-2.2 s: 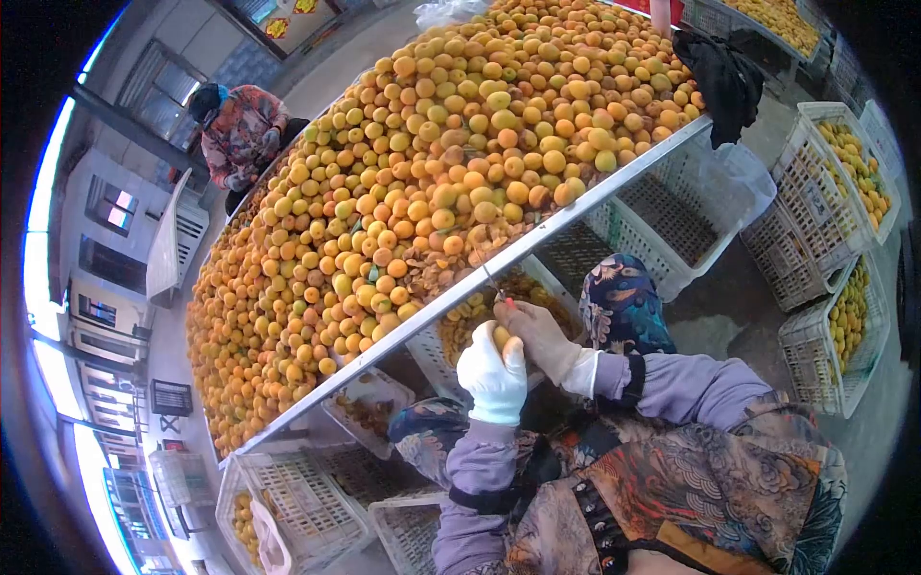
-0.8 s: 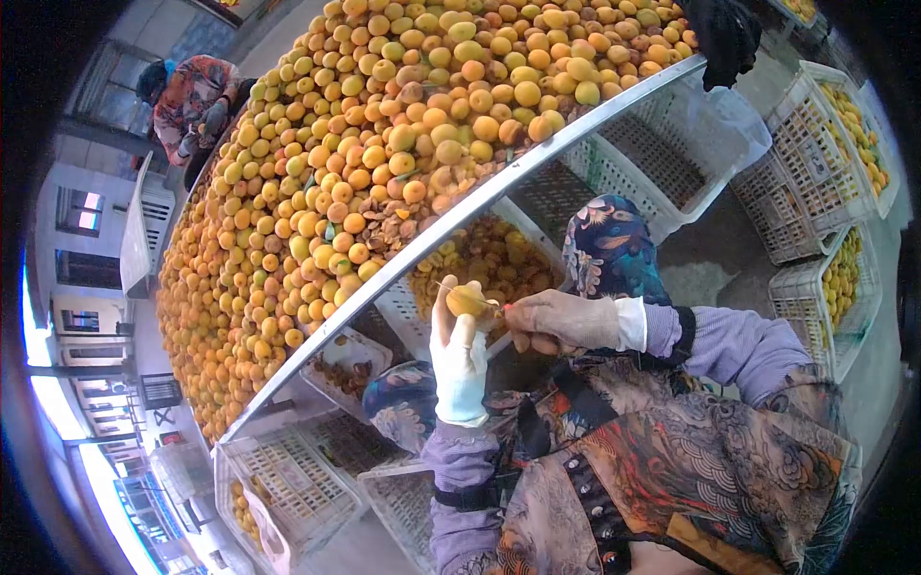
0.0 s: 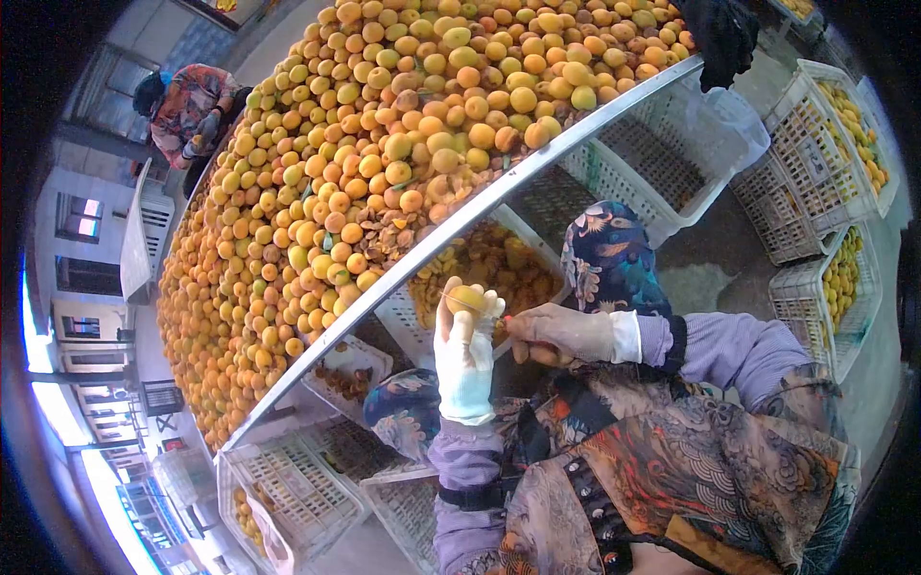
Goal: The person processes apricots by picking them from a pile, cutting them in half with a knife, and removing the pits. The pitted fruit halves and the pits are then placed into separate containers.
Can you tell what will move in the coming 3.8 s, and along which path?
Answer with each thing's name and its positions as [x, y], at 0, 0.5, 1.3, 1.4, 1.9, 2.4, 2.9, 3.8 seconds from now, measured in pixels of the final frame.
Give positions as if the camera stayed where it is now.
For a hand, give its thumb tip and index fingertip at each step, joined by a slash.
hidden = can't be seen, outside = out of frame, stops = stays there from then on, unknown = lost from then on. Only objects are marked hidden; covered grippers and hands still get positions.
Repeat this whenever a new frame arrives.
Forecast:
red-handled pitting knife: [507, 321] [506, 309] [486, 307] [484, 309] [484, 307] [483, 306] [483, 305] [486, 261]
left hand: [460, 313]/[456, 283] [457, 305]/[457, 281] [455, 301]/[464, 280] [448, 303]/[465, 282] [447, 297]/[472, 281] [446, 288]/[476, 284] [454, 289]/[470, 288] [495, 305]/[463, 287]
right hand: [512, 323]/[525, 358] [502, 314]/[512, 336] [486, 312]/[488, 342] [484, 313]/[492, 346] [484, 308]/[491, 342] [481, 303]/[490, 337] [483, 305]/[499, 340] [464, 273]/[465, 279]

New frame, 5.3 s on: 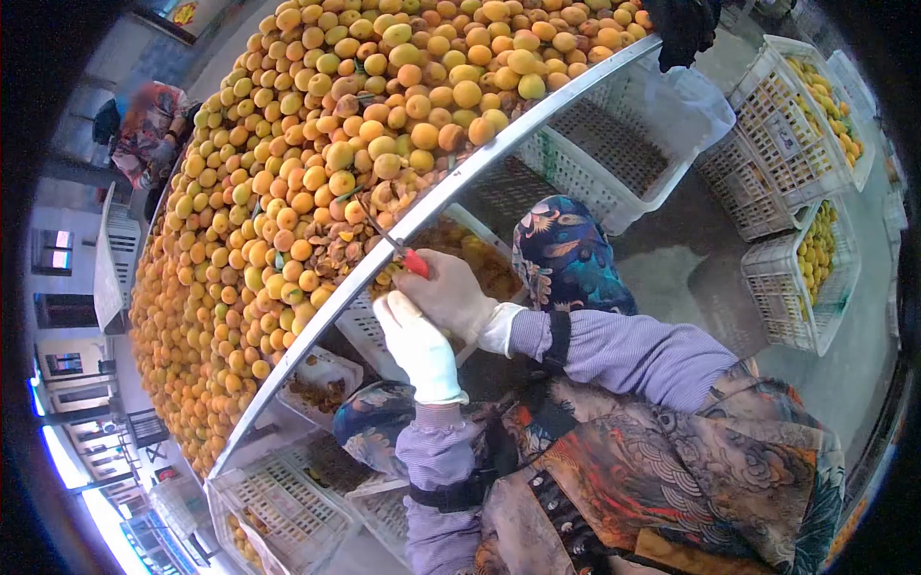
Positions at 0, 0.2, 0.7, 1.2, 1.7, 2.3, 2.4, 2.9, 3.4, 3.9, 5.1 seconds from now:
red-handled pitting knife: [412, 259] [411, 260] [404, 273] [422, 262] [431, 255] [434, 281] [448, 266] [434, 261] [448, 293] [443, 251] [470, 243]
yellow apricot: hidden hidden hidden [432, 308] [436, 303] [418, 326] [411, 336] [460, 354] [472, 353] [459, 345] [462, 326]
apricot half: hidden hidden hidden [415, 337] [396, 331] hidden hidden hidden hidden hidden hidden
left hand: [404, 297]/[404, 288] [395, 294]/[399, 289] [397, 296]/[422, 290] [383, 326]/[420, 321] [385, 326]/[367, 308] [431, 341]/[398, 313] [429, 352]/[401, 317] [474, 363]/[453, 325] [485, 356]/[479, 332] [470, 349]/[459, 326] [472, 329]/[454, 306]
right hand: [399, 276]/[403, 276] [398, 276]/[402, 278] [400, 289]/[412, 290] [407, 279]/[408, 289] [424, 294]/[419, 298] [429, 297]/[428, 300] [434, 285]/[431, 285] [420, 284]/[420, 310] [418, 299]/[439, 324] [420, 270]/[428, 289] [439, 255]/[444, 270]

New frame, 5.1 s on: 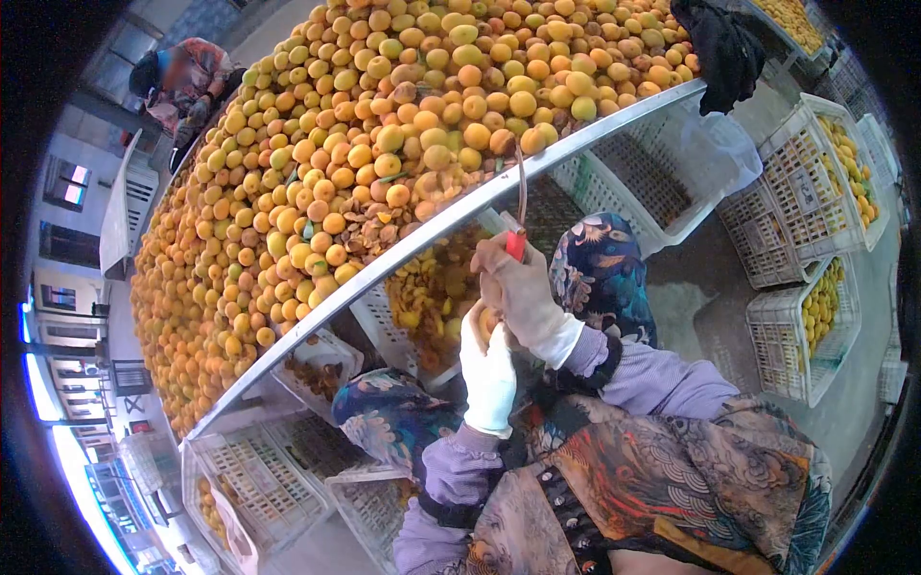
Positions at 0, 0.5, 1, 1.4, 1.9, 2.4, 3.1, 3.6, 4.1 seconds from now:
red-handled pitting knife: [517, 241] [529, 242] [508, 231] [519, 228] [527, 216] [537, 156] [526, 158] [508, 175] [479, 199]
yellow apricot: [489, 322] [499, 331] [488, 322] [490, 318] [475, 321] [437, 309] [417, 273] hidden hidden
left hand: [499, 326]/[484, 302] [515, 330]/[506, 312] [496, 314]/[497, 306] [486, 311]/[489, 300] [486, 319]/[475, 295] [427, 296]/[444, 288] [412, 277]/[422, 273] [338, 267]/[322, 243] [301, 266]/[293, 238]
right hand: [485, 247]/[486, 263] [493, 249]/[495, 256] [483, 241]/[479, 246] [489, 230]/[485, 235] [502, 216]/[491, 225] [505, 154]/[503, 169] [499, 161]/[502, 173] [482, 182]/[482, 197] [459, 219]/[458, 221]

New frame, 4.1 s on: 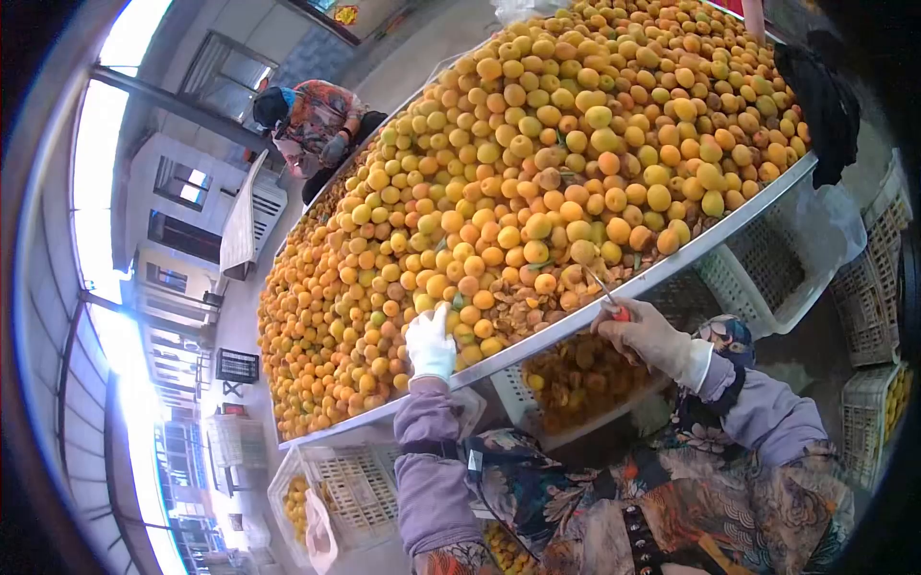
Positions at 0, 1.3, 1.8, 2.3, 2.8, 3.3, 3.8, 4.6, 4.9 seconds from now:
red-handled pitting knife: [619, 309] [593, 417] [596, 419] [601, 419] [607, 415] [611, 409] [609, 422] [608, 420] [608, 412]
orange apricot: hidden [549, 401] [556, 409] [572, 421] [579, 418] [582, 412] [579, 417] [572, 406] [579, 400]
left hand: [448, 333]/[443, 307] [528, 415]/[545, 384] [542, 424]/[550, 388] [570, 438]/[572, 398] [575, 431]/[579, 398] [583, 422]/[580, 397] [567, 427]/[580, 393] [560, 420]/[567, 384] [572, 410]/[575, 377]
right hand: [601, 328]/[599, 326] [582, 429]/[583, 442] [585, 428]/[586, 444] [592, 430]/[592, 441] [594, 425]/[599, 435] [592, 415]/[595, 422] [606, 399]/[615, 441] [594, 431]/[603, 443] [594, 423]/[597, 417]

